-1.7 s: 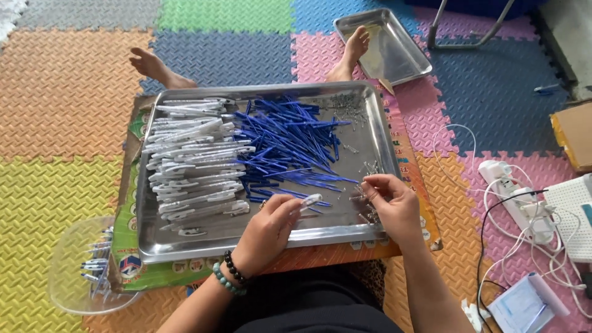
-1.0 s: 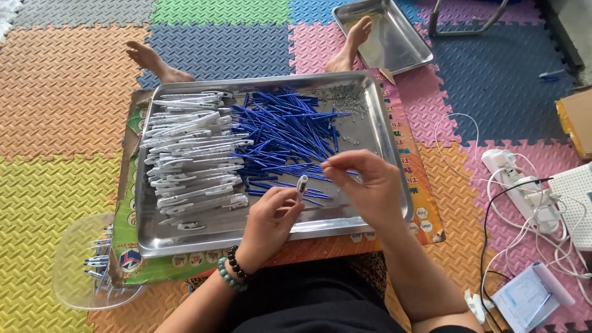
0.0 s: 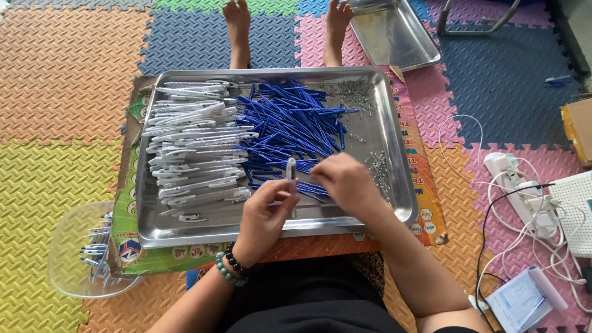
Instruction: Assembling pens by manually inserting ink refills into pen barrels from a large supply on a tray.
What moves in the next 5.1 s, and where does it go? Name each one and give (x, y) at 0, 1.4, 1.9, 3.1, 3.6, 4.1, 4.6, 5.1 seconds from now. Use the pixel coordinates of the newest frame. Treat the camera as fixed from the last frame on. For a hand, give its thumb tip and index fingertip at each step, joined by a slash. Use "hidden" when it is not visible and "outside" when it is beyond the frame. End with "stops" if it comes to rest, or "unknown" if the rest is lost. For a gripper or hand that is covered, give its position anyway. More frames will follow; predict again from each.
white and clear pen barrel: (291, 180) (299, 188) (297, 185) (302, 186) (301, 186) (302, 186) (302, 187) (62, 183)
short blue pen plunger: hidden hidden (339, 129) (310, 157) (307, 159) (308, 164) (308, 166) (29, 156)
left hand: (297, 197)/(297, 181) (302, 202)/(300, 178) (301, 202)/(299, 178) (302, 201)/(301, 177) (299, 201)/(301, 177) (298, 200)/(302, 178) (300, 200)/(303, 177) (84, 198)/(61, 179)
right hand: (314, 176)/(314, 175) (331, 128)/(331, 122) (343, 139)/(338, 120) (314, 156)/(311, 140) (314, 155)/(310, 150) (313, 163)/(308, 160) (314, 164)/(309, 161) (344, 167)/(341, 160)

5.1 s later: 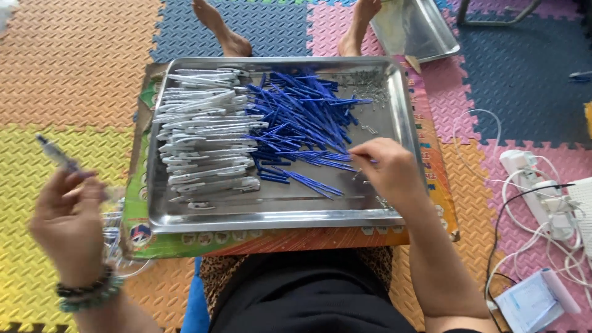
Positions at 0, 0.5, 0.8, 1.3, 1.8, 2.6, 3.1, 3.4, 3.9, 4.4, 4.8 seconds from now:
white and clear pen barrel: (208, 204) (208, 204) (208, 204) (226, 193) (297, 187) (300, 191) (297, 183) (291, 176) (285, 173) (294, 182) (299, 186)
thin blue ink refill: hidden hidden hidden hidden hidden hidden hidden (329, 137) (312, 115) (314, 122) (312, 138)
left hand: (96, 184)/(73, 164) (59, 221)/(45, 209) (185, 209)/(188, 198) (203, 200)/(208, 191) (300, 195)/(301, 182) (308, 197)/(308, 180) (300, 194)/(298, 174) (295, 190)/(292, 163) (287, 188)/(287, 163) (292, 196)/(295, 171) (296, 200)/(301, 176)
right hand: (355, 158)/(352, 151) (366, 172)/(364, 170) (370, 176)/(370, 172) (364, 174)/(361, 173) (316, 178)/(319, 170) (307, 188)/(304, 186) (334, 126)/(336, 125) (336, 134)/(337, 133) (312, 143)/(312, 136) (312, 147)/(325, 100) (307, 170)/(319, 114)

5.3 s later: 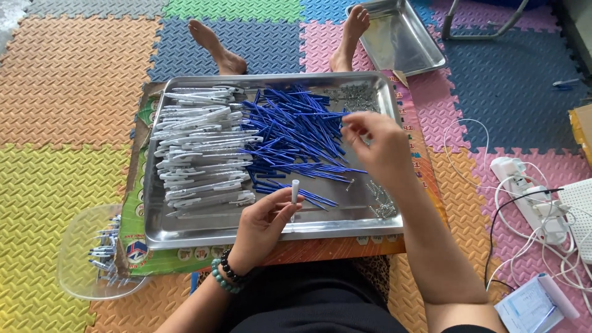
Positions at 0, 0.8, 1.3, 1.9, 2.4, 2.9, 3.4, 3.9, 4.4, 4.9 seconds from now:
short blue pen plunger: hidden hidden (342, 135) (320, 164) (314, 156) (312, 162) (303, 172) stops
right hand: (342, 130)/(343, 120) (349, 149)/(352, 147) (352, 145)/(347, 134) (329, 163)/(331, 154) (317, 162)/(318, 140) (302, 175)/(305, 149) (300, 178)/(298, 160) (299, 185)/(298, 165) stops

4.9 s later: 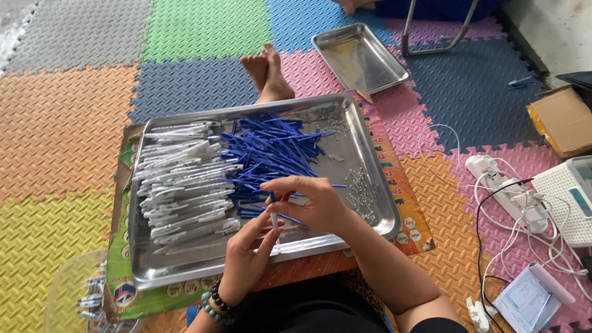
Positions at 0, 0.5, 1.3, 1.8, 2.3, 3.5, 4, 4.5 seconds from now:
white and clear pen barrel: (275, 223) (276, 211) stops
short blue pen plunger: (272, 197) (279, 181) (287, 183) (292, 180) (292, 180) (290, 180) (292, 181) (286, 185)
right hand: (271, 212)/(265, 187) (280, 182)/(275, 163) (288, 179)/(284, 161) (290, 182)/(289, 163) (290, 180)/(290, 163) (293, 176)/(291, 164) (294, 177)/(289, 163) (291, 181)/(282, 171)

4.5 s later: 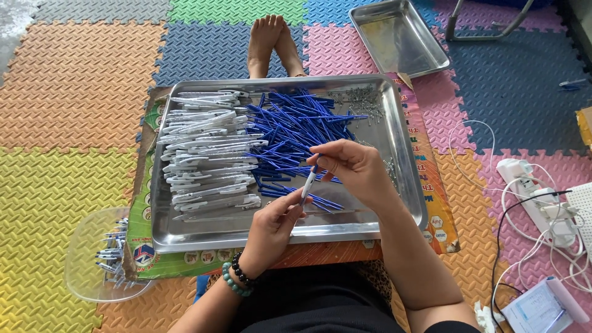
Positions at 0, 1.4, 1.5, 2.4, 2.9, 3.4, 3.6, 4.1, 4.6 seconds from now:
white and clear pen barrel: (306, 190) (287, 193) (290, 193) (79, 228) (92, 239) (112, 254) stops
white and clear pen barrel: hidden hidden hidden hidden hidden hidden (217, 198) (271, 201) (303, 196)
short blue pen plunger: (315, 164) (317, 159) (318, 159) (65, 211) hidden hidden hidden hidden hidden
left hand: (298, 208)/(305, 184) (287, 218)/(286, 192) (288, 219)/(289, 193) (96, 243)/(80, 228) (133, 205)/(121, 191) (217, 207)/(227, 198) (232, 195)/(239, 178) (289, 204)/(266, 161) (308, 205)/(310, 186)
right hand: (321, 160)/(313, 148) (318, 164)/(314, 152) (318, 165)/(314, 153) (360, 166)/(357, 163) (359, 191)/(359, 190) (359, 179)/(353, 174) (348, 178)/(343, 173) (313, 204)/(307, 203) (319, 186)/(319, 181)

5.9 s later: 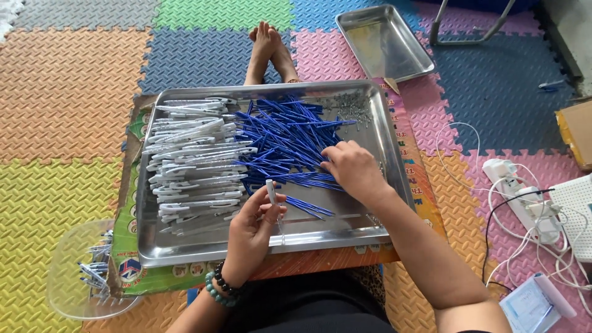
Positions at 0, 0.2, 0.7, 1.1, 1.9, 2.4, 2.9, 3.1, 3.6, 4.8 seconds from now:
white and clear pen barrel: (275, 205) (279, 205) (288, 205) (289, 205) (277, 196) (274, 195) (281, 199) (281, 198) (286, 202) (288, 202)
thin blue ink refill: hidden (322, 160) (318, 143) (302, 157) hidden hidden hidden hidden hidden hidden
short blue pen plunger: hidden hidden hidden hidden hidden (334, 131) (315, 151) (301, 165) (292, 175) (295, 169)
left hand: (280, 212)/(274, 183) (284, 214)/(277, 183) (288, 218)/(291, 191) (289, 220)/(293, 195) (279, 212)/(275, 181) (279, 210)/(271, 178) (283, 214)/(278, 182) (283, 213)/(279, 181) (285, 216)/(286, 186) (284, 218)/(287, 188)
right hand: (326, 163)/(326, 152) (328, 164)/(333, 163) (310, 167)/(312, 155) (298, 180)/(299, 170) (357, 137)/(357, 136) (343, 133)/(336, 131) (317, 147)/(314, 141) (305, 171)/(298, 163) (297, 172)/(299, 171) (298, 167)/(290, 156)

